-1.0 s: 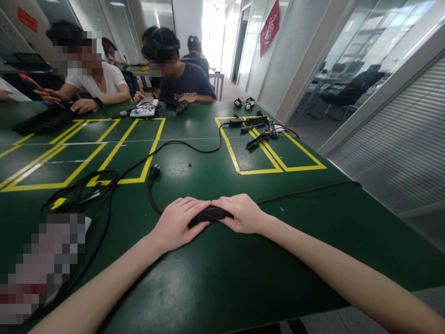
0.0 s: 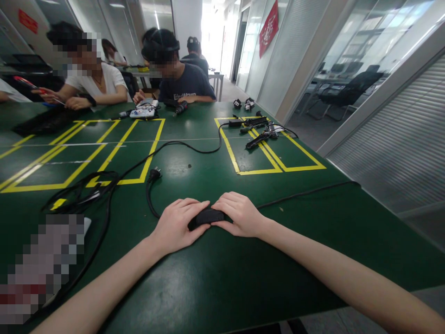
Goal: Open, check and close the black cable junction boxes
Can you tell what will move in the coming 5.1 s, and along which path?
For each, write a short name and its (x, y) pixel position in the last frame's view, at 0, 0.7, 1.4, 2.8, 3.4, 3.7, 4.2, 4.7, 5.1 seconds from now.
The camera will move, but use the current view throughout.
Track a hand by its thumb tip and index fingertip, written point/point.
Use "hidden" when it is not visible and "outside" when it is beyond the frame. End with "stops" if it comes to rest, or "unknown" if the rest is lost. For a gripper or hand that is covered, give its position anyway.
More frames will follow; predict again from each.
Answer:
black cable junction box with power cord: (209, 217) (215, 216) (254, 161) hidden (299, 164) (298, 163) (301, 162) (292, 165) (235, 194)
left hand: (207, 221)/(211, 206) (203, 218)/(209, 207) (201, 219)/(214, 209) (201, 221)/(208, 219) (201, 222)/(208, 219) (201, 222)/(208, 219) (200, 222)/(208, 219) (200, 223)/(208, 219) (200, 221)/(210, 211)
right hand: (211, 224)/(211, 214) (213, 229)/(210, 212) (257, 160)/(260, 165) unknown

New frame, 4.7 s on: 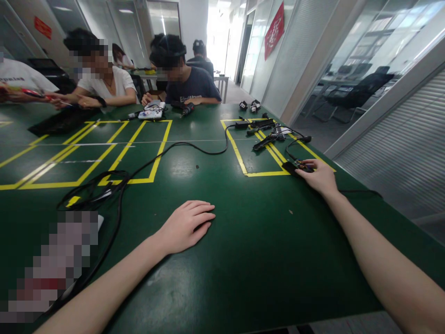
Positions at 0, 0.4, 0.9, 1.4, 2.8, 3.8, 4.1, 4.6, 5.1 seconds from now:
black cable junction box with power cord: (300, 167) (242, 195) (226, 220) (224, 216) (219, 206) (219, 203) stops
left hand: (209, 223)/(216, 220) (209, 221)/(218, 211) (215, 229)/(219, 213) (215, 230)/(218, 206) (205, 206)/(209, 196) (205, 205)/(206, 193) (204, 204)/(206, 198) stops
right hand: (295, 170)/(299, 164) (241, 201)/(235, 188) (229, 227)/(218, 213) (227, 218)/(216, 209) (221, 212)/(220, 197) (223, 210)/(220, 194) (224, 210)/(223, 191) (223, 207)/(224, 191) (227, 203)/(224, 191)

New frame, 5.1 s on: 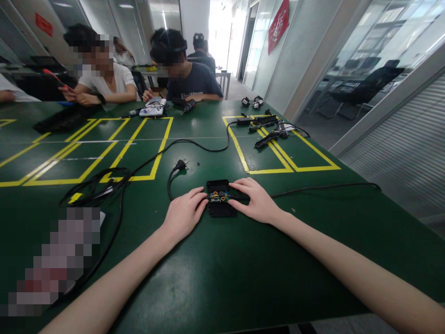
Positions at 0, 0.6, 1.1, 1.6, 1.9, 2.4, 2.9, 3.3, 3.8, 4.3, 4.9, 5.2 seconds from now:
black cable junction box with power cord: (220, 198) (221, 197) (223, 205) (222, 207) (223, 207) (223, 209) (222, 208) (223, 209) (221, 203) (220, 200) stops
left hand: (205, 200)/(207, 197) (203, 198)/(206, 198) (206, 206)/(209, 205) (206, 209)/(209, 208) (205, 209)/(209, 209) (206, 211)/(210, 209) (206, 210)/(210, 208) (206, 210)/(212, 208) (206, 207)/(211, 205) (204, 203)/(208, 199) (203, 202)/(209, 197) (200, 204)/(210, 196)
right hand: (229, 200)/(226, 188) (237, 195)/(237, 197) (241, 204)/(241, 206) (238, 206)/(224, 199) (238, 206)/(224, 200) (239, 208)/(225, 201) (238, 209)/(226, 204) (234, 221)/(226, 205) (232, 211)/(224, 199) (236, 200)/(231, 200) (235, 198)/(229, 199) (234, 199)/(226, 190)

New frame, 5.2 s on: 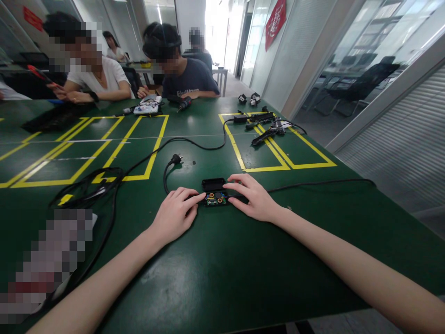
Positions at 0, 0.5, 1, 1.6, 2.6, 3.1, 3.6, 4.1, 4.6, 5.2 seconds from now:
black cable junction box with power cord: (216, 198) (216, 199) (217, 199) (217, 199) (216, 201) (217, 202) (216, 206) (216, 212) (216, 214) (216, 218)
left hand: (195, 204)/(206, 196) (202, 209)/(207, 195) (203, 208)/(210, 194) (202, 207)/(204, 194) (201, 211)/(206, 196) (205, 216)/(212, 198) (207, 215)/(210, 203) (211, 221)/(212, 207) (212, 219)/(211, 209) (217, 224)/(216, 208)
right hand: (229, 198)/(221, 189) (228, 196)/(220, 196) (227, 194)/(228, 186) (227, 195)/(223, 189) (229, 206)/(223, 200) (228, 209)/(221, 202) (227, 215)/(216, 205) (223, 215)/(213, 205) (221, 217)/(214, 208) (220, 224)/(217, 211)

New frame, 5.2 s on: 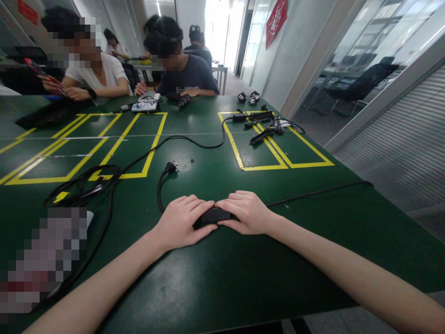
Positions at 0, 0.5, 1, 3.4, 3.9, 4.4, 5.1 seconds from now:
black cable junction box with power cord: (213, 216) (208, 214) (214, 212) (304, 158) stops
left hand: (215, 222)/(214, 207) (214, 219)/(212, 209) (212, 220)/(209, 209) (202, 216)/(209, 210) stops
right hand: (217, 223)/(215, 210) (223, 217)/(211, 210) (216, 219)/(210, 206) (299, 159)/(304, 155) (299, 160)/(304, 155) (314, 156)/(312, 152) (301, 159)/(313, 144)

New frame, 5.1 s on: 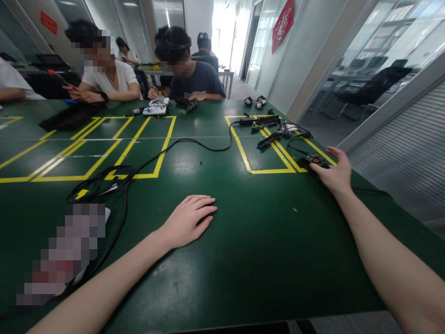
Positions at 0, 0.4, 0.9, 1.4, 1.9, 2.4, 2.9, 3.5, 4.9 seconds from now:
black cable junction box with power cord: (313, 161) (314, 164) (244, 196) (230, 213) (229, 212) (228, 211) (224, 206) (223, 202) (226, 208)
right hand: (310, 163)/(322, 148) (310, 165)/(312, 161) (245, 202)/(238, 190) (232, 217)/(223, 205) (232, 216)/(221, 206) (232, 216)/(226, 205) (230, 211)/(224, 207) (229, 206)/(222, 199) (245, 204)/(244, 206)

